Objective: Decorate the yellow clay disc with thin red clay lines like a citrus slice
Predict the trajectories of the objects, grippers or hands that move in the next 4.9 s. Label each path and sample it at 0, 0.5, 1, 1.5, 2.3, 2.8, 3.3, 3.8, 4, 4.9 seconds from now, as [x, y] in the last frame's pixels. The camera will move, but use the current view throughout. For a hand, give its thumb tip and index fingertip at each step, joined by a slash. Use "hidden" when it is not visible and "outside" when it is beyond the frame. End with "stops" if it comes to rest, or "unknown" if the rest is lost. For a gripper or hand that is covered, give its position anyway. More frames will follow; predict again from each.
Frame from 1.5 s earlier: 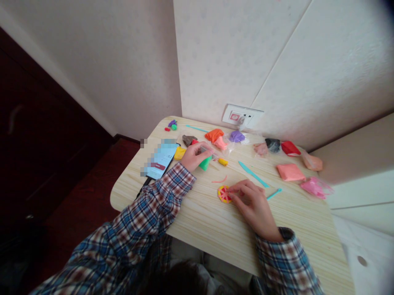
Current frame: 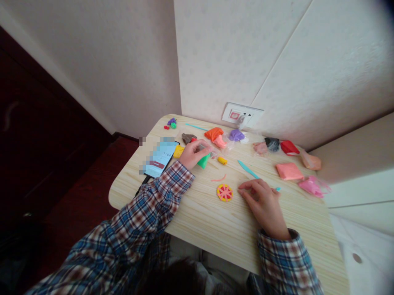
right hand: [241, 189]/[240, 189] [247, 189]/[245, 191] [251, 195]/[244, 187] [248, 201]/[240, 191] [246, 205]/[239, 193] [251, 200]/[246, 190] [248, 196]/[241, 191] [250, 192]/[247, 187] [246, 190]/[242, 185] [266, 180]/[261, 181]

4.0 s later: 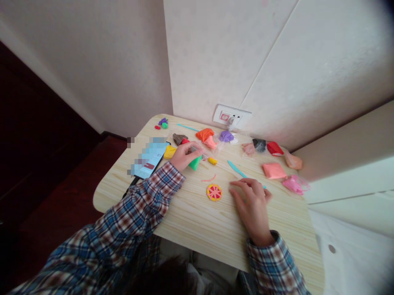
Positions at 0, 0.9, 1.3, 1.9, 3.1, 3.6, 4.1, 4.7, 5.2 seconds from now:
green clay in clear plastic bag: [195, 163] [193, 161] [194, 161] [194, 161] [193, 162] [193, 161] [193, 162] [203, 166] [205, 172]
left hand: [207, 151]/[201, 153] [204, 149]/[200, 151] [205, 150]/[200, 152] [205, 149]/[200, 152] [205, 149]/[200, 151] [205, 148]/[200, 151] [205, 148]/[201, 151] [216, 179]/[212, 165] [214, 181]/[215, 169]
right hand: [235, 189]/[231, 185] [252, 179]/[248, 181] [255, 181]/[254, 185] [224, 190]/[220, 186] [214, 196]/[209, 193] [222, 195]/[215, 191] [220, 197]/[212, 192] [227, 182]/[223, 176] [219, 172]/[214, 169]

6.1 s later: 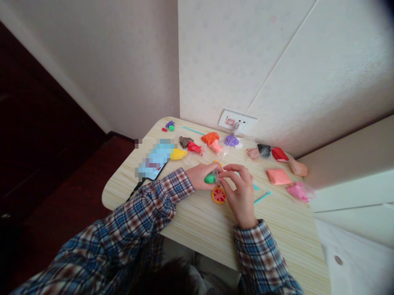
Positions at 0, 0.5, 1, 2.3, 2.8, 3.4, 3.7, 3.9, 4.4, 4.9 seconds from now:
green clay in clear plastic bag: [211, 178] [210, 180] [212, 184] [212, 182] [212, 178] [211, 176] [211, 175] [207, 166] [204, 162] [202, 162]
left hand: [218, 187]/[222, 177] [219, 189]/[222, 178] [220, 189]/[224, 178] [224, 193]/[222, 179] [223, 189]/[221, 175] [222, 187]/[219, 173] [221, 184]/[218, 171] [217, 173]/[211, 161] [211, 168]/[206, 156] [209, 167]/[205, 156]
right hand: [220, 178]/[219, 178] [220, 180]/[219, 180] [221, 182]/[221, 183] [225, 180]/[225, 182] [250, 173]/[248, 176] [252, 175]/[251, 171] [254, 176]/[250, 177] [253, 177]/[251, 182] [240, 184]/[237, 188] [233, 187]/[232, 190]

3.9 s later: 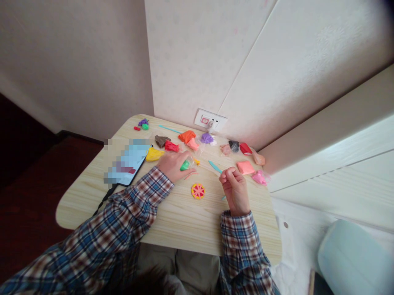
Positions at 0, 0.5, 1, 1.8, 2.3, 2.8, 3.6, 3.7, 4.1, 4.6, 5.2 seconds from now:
green clay in clear plastic bag: [185, 166] [182, 162] [180, 162] [180, 159] [175, 158] stops
left hand: [195, 171]/[189, 160] [189, 166]/[184, 156] [187, 166]/[183, 155] [186, 169]/[189, 147] [204, 181]/[203, 180] [205, 180]/[203, 181] [205, 177]/[203, 178] [204, 176]/[203, 177] [199, 167]/[199, 168] [197, 165]/[196, 165] [196, 165]/[197, 166]
right hand: [226, 171]/[225, 176] [216, 179]/[214, 183] [211, 182]/[210, 185] [210, 182]/[208, 187] [206, 181]/[206, 184] [205, 181]/[205, 186] [208, 179]/[208, 182] [209, 179]/[208, 181] [212, 180]/[210, 180] [213, 180]/[211, 183] [203, 189]/[200, 190]

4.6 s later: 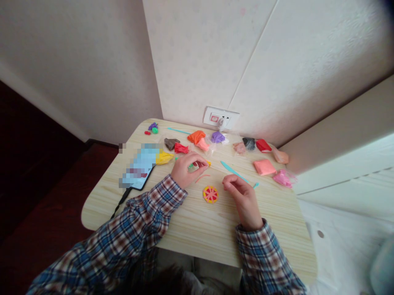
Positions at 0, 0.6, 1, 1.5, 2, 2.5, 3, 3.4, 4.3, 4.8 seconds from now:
left hand: [207, 166]/[207, 167] [207, 166]/[207, 167] [207, 167]/[208, 167] [207, 167]/[208, 168] [208, 167]/[207, 168] [214, 176]/[214, 176] [216, 184]/[214, 183] [217, 190]/[214, 187] [218, 187]/[212, 182] [215, 181]/[210, 177]
right hand: [226, 183]/[224, 185] [216, 191]/[212, 193] [223, 199]/[211, 192] [225, 207]/[210, 194] [230, 206]/[214, 192] [232, 193]/[221, 182] [221, 187]/[217, 184] [220, 188]/[218, 186] [226, 183]/[223, 183] [226, 184]/[225, 186]

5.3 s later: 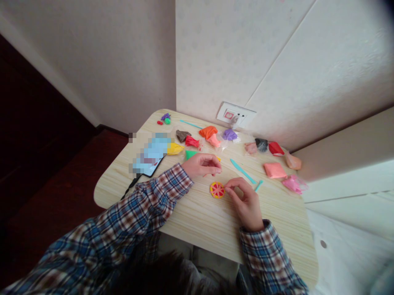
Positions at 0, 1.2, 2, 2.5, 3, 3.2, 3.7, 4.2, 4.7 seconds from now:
left hand: [224, 174]/[218, 171] [224, 174]/[218, 171] [225, 183]/[221, 177] [226, 193]/[221, 186] [227, 190]/[220, 183] [227, 183]/[219, 177] [226, 181]/[219, 175] stops
right hand: [226, 188]/[225, 190] [223, 195]/[221, 194] [234, 187]/[231, 184] [228, 188]/[226, 186] [231, 187]/[229, 187] [233, 185]/[231, 185] [237, 183]/[236, 186] [225, 187]/[224, 191] [221, 190]/[218, 188]

